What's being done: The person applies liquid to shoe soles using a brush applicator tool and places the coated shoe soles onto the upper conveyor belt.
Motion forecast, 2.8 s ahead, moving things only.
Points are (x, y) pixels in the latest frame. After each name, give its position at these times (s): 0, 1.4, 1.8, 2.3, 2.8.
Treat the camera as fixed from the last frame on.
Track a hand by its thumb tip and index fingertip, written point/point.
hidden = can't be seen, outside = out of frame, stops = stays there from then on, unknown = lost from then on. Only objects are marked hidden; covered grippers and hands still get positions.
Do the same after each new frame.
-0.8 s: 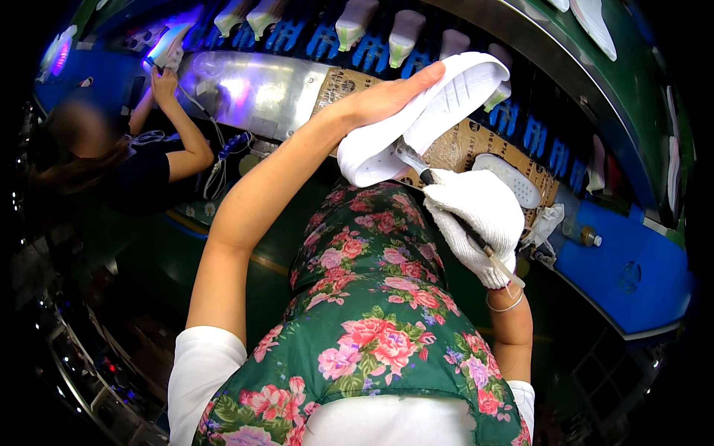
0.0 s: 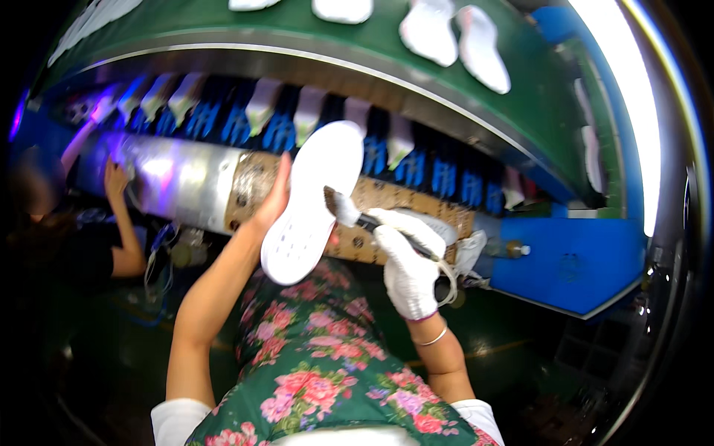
white shoe sole: (312, 203) (309, 219) (306, 213) (283, 196) (272, 188)
brush applicator with black handle: (385, 231) (321, 225) (310, 223) (295, 243) (280, 267)
left hand: (286, 153)/(346, 176) (270, 217)/(324, 202) (269, 211)/(320, 199) (247, 199)/(317, 188) (236, 198)/(311, 187)
right hand: (377, 234)/(379, 215) (312, 235)/(303, 215) (300, 234)/(300, 216) (287, 242)/(282, 225) (278, 266)/(268, 253)

